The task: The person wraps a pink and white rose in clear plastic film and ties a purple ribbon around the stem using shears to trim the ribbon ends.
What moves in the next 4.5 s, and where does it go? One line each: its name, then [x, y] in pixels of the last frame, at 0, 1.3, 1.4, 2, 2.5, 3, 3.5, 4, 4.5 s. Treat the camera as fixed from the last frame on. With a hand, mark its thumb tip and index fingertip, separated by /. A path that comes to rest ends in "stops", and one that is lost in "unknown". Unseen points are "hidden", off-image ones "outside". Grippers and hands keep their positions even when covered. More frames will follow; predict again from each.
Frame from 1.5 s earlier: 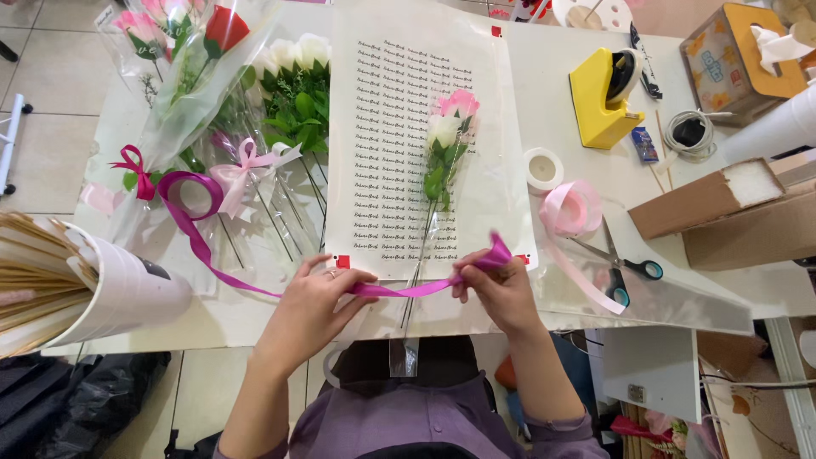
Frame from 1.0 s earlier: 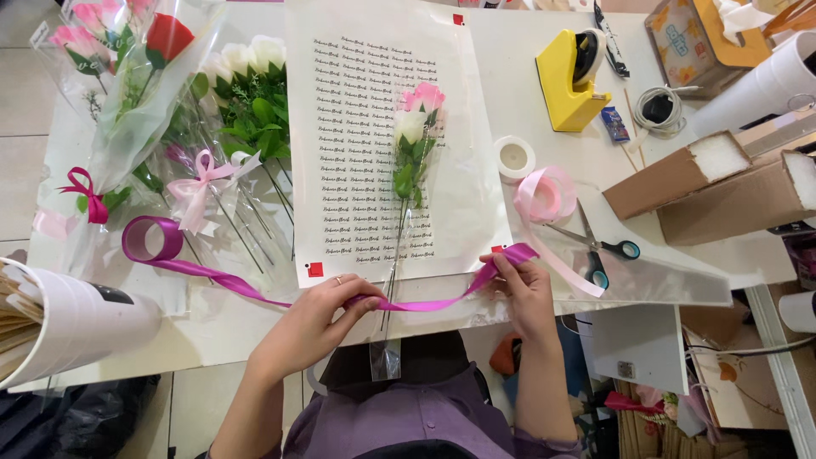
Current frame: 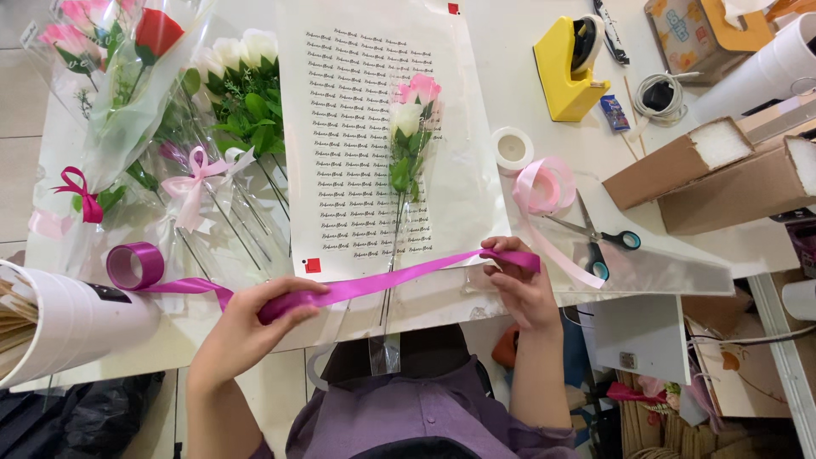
purple satin ribbon with its roll: [370, 284] [372, 245] [378, 258] [392, 227] [409, 239] [390, 247] [287, 253] [284, 331] [280, 323]
pink and white roses in clear film: [404, 186] [404, 186] [404, 186] [404, 186] [404, 186] [404, 186] [404, 186] [419, 188] [419, 199]
left hand: [316, 311]/[325, 292] [299, 276]/[311, 270] [298, 284]/[310, 276] [249, 279]/[257, 249] [227, 259]/[233, 257] [252, 295]/[260, 255] [428, 255]/[435, 246] [334, 224]/[333, 222] [427, 246]/[429, 254]
right hand: [492, 278]/[498, 249] [661, 175]/[668, 173] [652, 161]/[660, 163] [685, 165]/[690, 174] [650, 194]/[658, 206] [558, 224]/[565, 224] [492, 197]/[453, 177] [406, 256]/[418, 250] [428, 270]/[433, 257]

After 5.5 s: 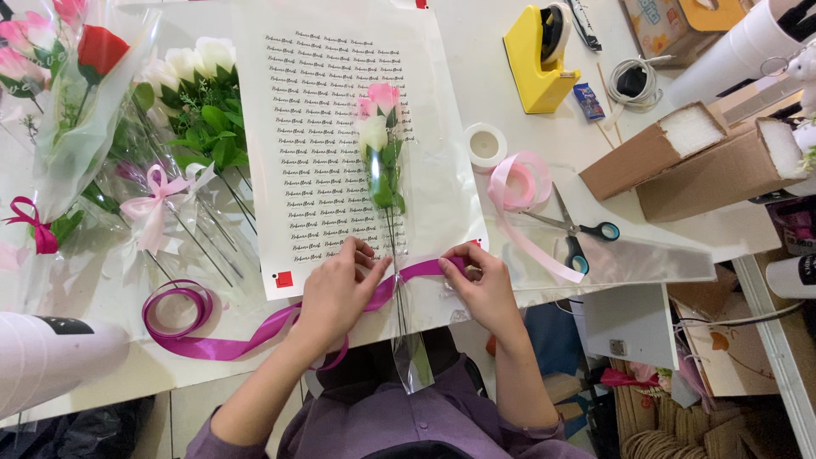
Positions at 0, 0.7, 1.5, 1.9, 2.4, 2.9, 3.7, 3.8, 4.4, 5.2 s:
purple satin ribbon with its roll: [274, 326] [276, 326] [280, 331] [288, 338] [319, 329] [321, 335] [311, 352] [325, 369] [371, 352] [385, 273]
pink and white roses in clear film: [388, 208] [379, 207] [383, 207] [383, 204] [387, 211] [374, 209] [357, 217] [359, 213] [385, 206] [385, 206]
white wrapping sheet with printed script: [353, 140] [353, 140] [353, 140] [353, 140] [351, 139] [380, 128] stops
left hand: [389, 260]/[371, 259] [381, 273]/[383, 262] [398, 280]/[395, 258] [405, 278]/[388, 272] [350, 170]/[352, 175] [346, 118]/[354, 146] [328, 143]/[265, 124] [340, 207]/[332, 199] [380, 353]/[366, 348] [307, 311]/[312, 293]
right hand: [440, 265]/[442, 257] [460, 261]/[463, 258] [436, 274]/[440, 267] [390, 298]/[398, 277] [407, 301]/[412, 276] [399, 310]/[406, 284] [384, 306]/[393, 279] [385, 305]/[394, 278] [411, 237]/[406, 217] [506, 214]/[501, 199]

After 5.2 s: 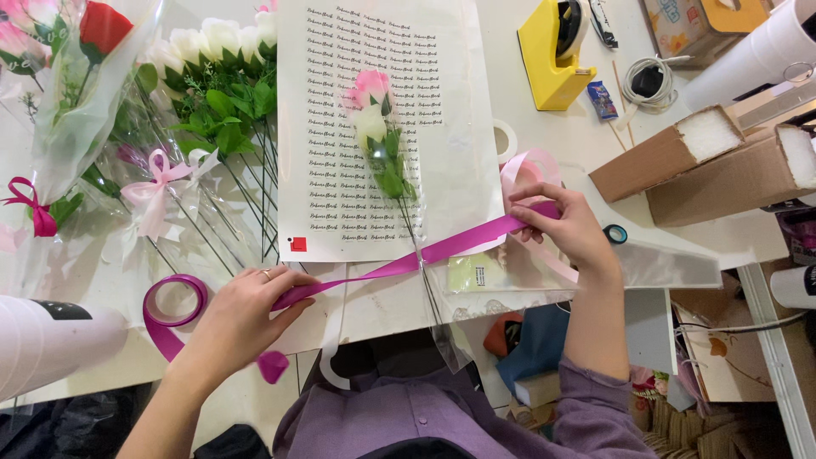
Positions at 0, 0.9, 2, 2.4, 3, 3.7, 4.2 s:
purple satin ribbon with its roll: [389, 269] [374, 266] [369, 264] [356, 255] [325, 238] [326, 240] [316, 272]
left hand: [308, 304]/[314, 287] [251, 291]/[228, 246] [363, 262]/[356, 255] [391, 286]/[387, 237] [383, 261]/[388, 192] [413, 231]/[411, 223] [399, 241]/[411, 235]
right hand: [514, 213]/[509, 198] [597, 289]/[588, 242] [382, 271]/[382, 268] [380, 267]/[383, 268] [448, 226]/[440, 235] [442, 228]/[440, 222] [360, 212]/[362, 202]

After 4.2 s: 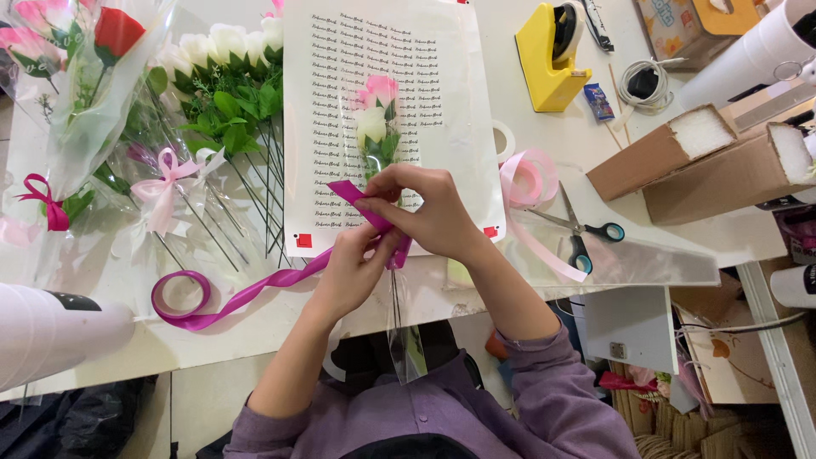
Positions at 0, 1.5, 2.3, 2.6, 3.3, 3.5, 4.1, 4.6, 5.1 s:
purple satin ribbon with its roll: [319, 263] [323, 250] [334, 244] [335, 245] [355, 253] [354, 255] [352, 255] [348, 256] [354, 251]
pink and white roses in clear film: [381, 156] [381, 156] [381, 156] [381, 156] [381, 156] [381, 156] [381, 156] [381, 156] [378, 187]
left hand: [399, 235]/[411, 229] [389, 244]/[392, 231] [389, 265]/[401, 245] [389, 262]/[400, 252] [330, 258]/[323, 263] [327, 265]/[318, 273] [290, 268]/[288, 275] [283, 275]/[256, 270] [348, 272]/[351, 260]
right hand: [361, 204]/[363, 193] [385, 237]/[394, 227] [385, 225]/[395, 224] [388, 227]/[398, 227] [450, 235]/[447, 236] [460, 232]/[447, 231] [460, 244]/[450, 240] [433, 285]/[424, 279] [370, 259]/[371, 254]

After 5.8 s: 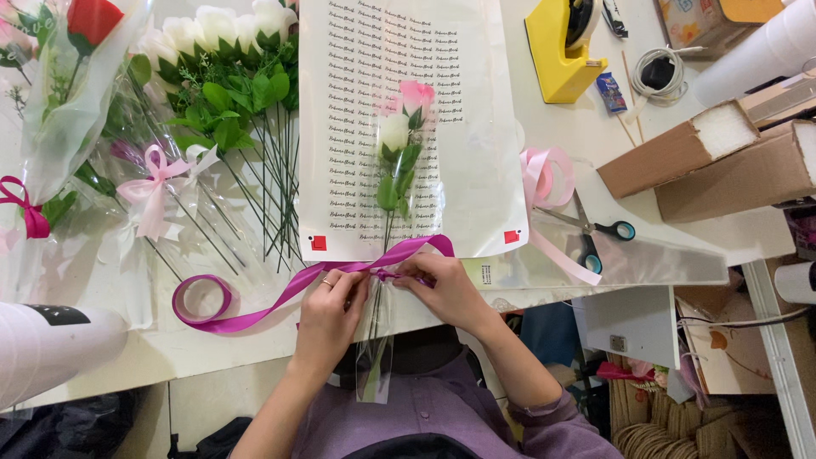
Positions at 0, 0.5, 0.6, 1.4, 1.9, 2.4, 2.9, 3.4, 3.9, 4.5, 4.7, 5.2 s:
purple satin ribbon with its roll: [370, 266] [365, 285] [365, 289] [366, 280] [364, 291] [362, 293] [357, 293] [358, 294] [371, 289] [382, 299] [383, 299] [404, 279]
pink and white roses in clear film: [389, 208] [392, 218] [392, 221] [393, 220] [394, 227] [398, 230] [396, 233] [396, 239] [396, 246] [415, 229] stops
left hand: [365, 280]/[366, 280] [354, 301]/[361, 302] [358, 310]/[357, 304] [383, 312]/[378, 297] [369, 309]/[364, 307] [356, 307]/[362, 305] [355, 311]/[358, 310] [353, 309]/[356, 317] [362, 312]/[370, 307] [364, 331]/[369, 312] [375, 331]/[377, 314] [397, 290]/[395, 284]
right hand: [393, 282]/[396, 276] [400, 280]/[400, 280] [407, 285]/[400, 280] [394, 299]/[391, 295] [396, 298]/[389, 294] [404, 297]/[393, 292] [406, 297]/[399, 292] [398, 297]/[400, 298] [415, 287]/[412, 278] [472, 284]/[467, 273] [438, 325]/[433, 309] [396, 320]/[415, 306]

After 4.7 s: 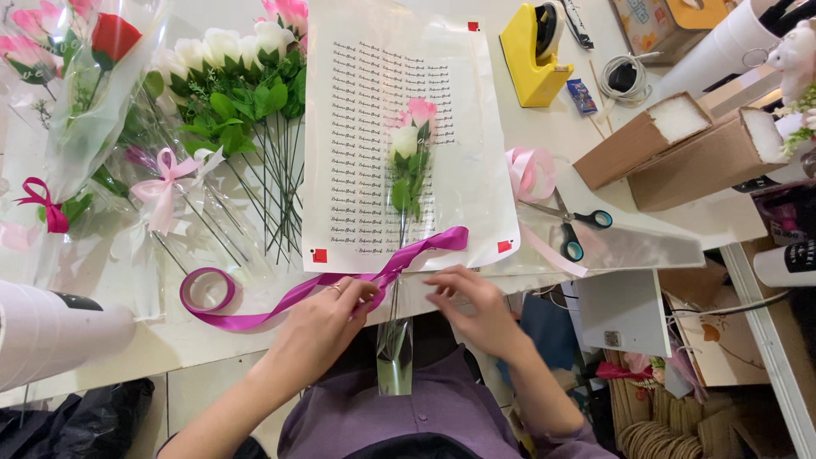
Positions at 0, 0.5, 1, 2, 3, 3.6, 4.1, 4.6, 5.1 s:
purple satin ribbon with its roll: [376, 279] [395, 262] [380, 166] [354, 170] [406, 200] [386, 197] [388, 195] [377, 179] [369, 189]
pink and white roses in clear film: [404, 213] [405, 211] [417, 203] [415, 205] [421, 199] [416, 200] [410, 196] [402, 206] [402, 206]
left hand: [369, 309]/[371, 293] [389, 272]/[387, 267] [316, 155]/[331, 156] [385, 282]/[373, 278] [377, 177]/[376, 179] [356, 167]/[354, 170] [356, 170]/[360, 171] [358, 181]/[368, 134] [364, 195]/[368, 178]
right hand: [428, 300]/[422, 285] [389, 302]/[408, 290] [441, 282]/[442, 272] [397, 283]/[418, 261] [412, 284]/[427, 269] [413, 284]/[429, 270] [423, 250]/[435, 233] [381, 192]/[383, 187] [378, 208]/[377, 205]

